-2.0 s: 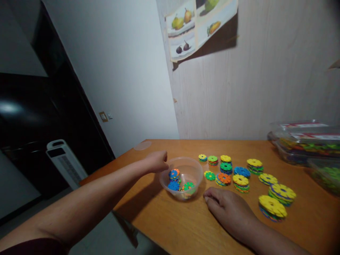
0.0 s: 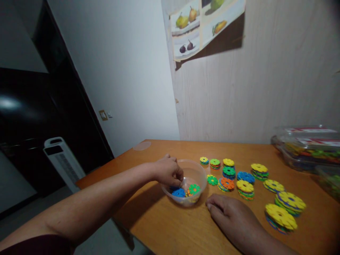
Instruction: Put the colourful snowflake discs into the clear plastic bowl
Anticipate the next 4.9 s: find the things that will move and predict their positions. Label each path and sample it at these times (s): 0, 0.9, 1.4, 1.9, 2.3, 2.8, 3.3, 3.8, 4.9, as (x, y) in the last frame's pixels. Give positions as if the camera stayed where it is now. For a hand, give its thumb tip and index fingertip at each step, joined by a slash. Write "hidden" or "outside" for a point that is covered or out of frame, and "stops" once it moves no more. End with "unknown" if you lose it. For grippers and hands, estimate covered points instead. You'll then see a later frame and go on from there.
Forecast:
yellow snowflake disc: (204, 159) (204, 159) (204, 159) (204, 157) (204, 157) (193, 156) (184, 181) stops
light blue snowflake disc: hidden hidden hidden hidden hidden (203, 160) (203, 160) (203, 160) (191, 159)
left hand: (181, 187)/(182, 183) (180, 178)/(183, 179) (193, 160)/(195, 159) (200, 165)/(205, 157) (201, 164)/(203, 159) (191, 164)/(193, 157) (183, 182)/(187, 169) (195, 155)/(197, 152) (190, 166)/(194, 158)

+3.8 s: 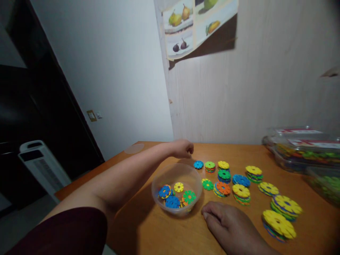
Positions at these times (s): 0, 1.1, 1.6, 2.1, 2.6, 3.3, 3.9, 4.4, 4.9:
light blue snowflake disc: (198, 164) (186, 164) (179, 189) (179, 189) (176, 187) stops
left hand: (190, 159)/(191, 155) (184, 172)/(188, 163) (177, 181)/(182, 178) (178, 184)/(188, 189) (174, 181)/(182, 185) (173, 186)/(176, 189) (175, 188)/(174, 189) (175, 176)/(174, 179) (194, 164)/(198, 159)

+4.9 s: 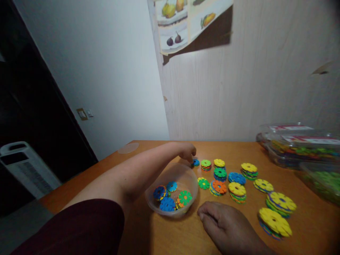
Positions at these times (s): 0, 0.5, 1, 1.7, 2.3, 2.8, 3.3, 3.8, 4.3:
blue snowflake disc: (195, 162) (196, 159) (179, 160) (172, 186) (172, 186) (172, 186) (172, 186) hidden hidden
green snowflake disc: hidden hidden (196, 162) (196, 162) (196, 162) (194, 160) (174, 172) (172, 186) (170, 187)
left hand: (190, 163)/(194, 158) (193, 167)/(194, 161) (177, 168)/(179, 159) (171, 175)/(176, 170) (194, 169)/(200, 162) (190, 162)/(194, 157) (172, 180)/(177, 172) (173, 172)/(177, 172) (169, 186)/(176, 192)

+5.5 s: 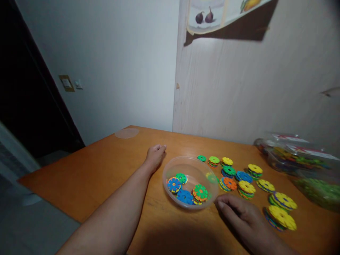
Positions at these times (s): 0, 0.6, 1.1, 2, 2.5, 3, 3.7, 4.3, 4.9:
green snowflake disc: (212, 178) (212, 178) (212, 178) (183, 176) (182, 179) stops
yellow snowflake disc: hidden hidden hidden hidden (210, 177) (210, 177) (210, 176) (214, 167) (183, 173)
right hand: (220, 205)/(217, 212) (216, 181)/(217, 178) (212, 183)/(213, 179) (189, 173)/(185, 173) (204, 157)/(201, 158) unknown

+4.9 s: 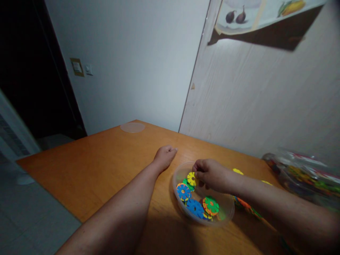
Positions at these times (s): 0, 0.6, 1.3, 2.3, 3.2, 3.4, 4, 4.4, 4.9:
yellow snowflake disc: (192, 178) (188, 184) (186, 183) (186, 183) hidden hidden hidden hidden hidden
green snowflake disc: (210, 165) (210, 165) (210, 165) (206, 157) (186, 183) (186, 183) (186, 183) (186, 183) hidden
light blue snowflake disc: hidden hidden hidden hidden (209, 165) (209, 165) (211, 164) (196, 173) (186, 183)
right hand: (200, 179)/(194, 177) (197, 182)/(192, 182) (213, 160)/(208, 157) (209, 163)/(206, 157) (217, 163)/(211, 155) (214, 168)/(209, 162) (214, 168)/(213, 163) (202, 179)/(197, 170) (210, 158)/(205, 154)

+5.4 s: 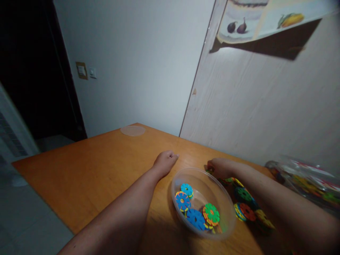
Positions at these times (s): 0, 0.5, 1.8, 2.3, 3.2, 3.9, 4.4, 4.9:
yellow snowflake disc: (209, 171) (211, 164) (186, 190) (186, 190) hidden hidden hidden hidden
green snowflake disc: hidden hidden (209, 172) (210, 167) (186, 188) stops
lime green snowflake disc: (226, 177) (226, 177) (226, 177) (226, 177) (226, 177) (226, 177) (224, 177) (214, 171)
right hand: (212, 176)/(210, 173) (214, 170)/(212, 165) (212, 180)/(211, 175) (211, 166)/(211, 165) (199, 184)/(194, 182) (229, 178)/(222, 170) (231, 185)/(224, 176) (220, 180)/(212, 168)

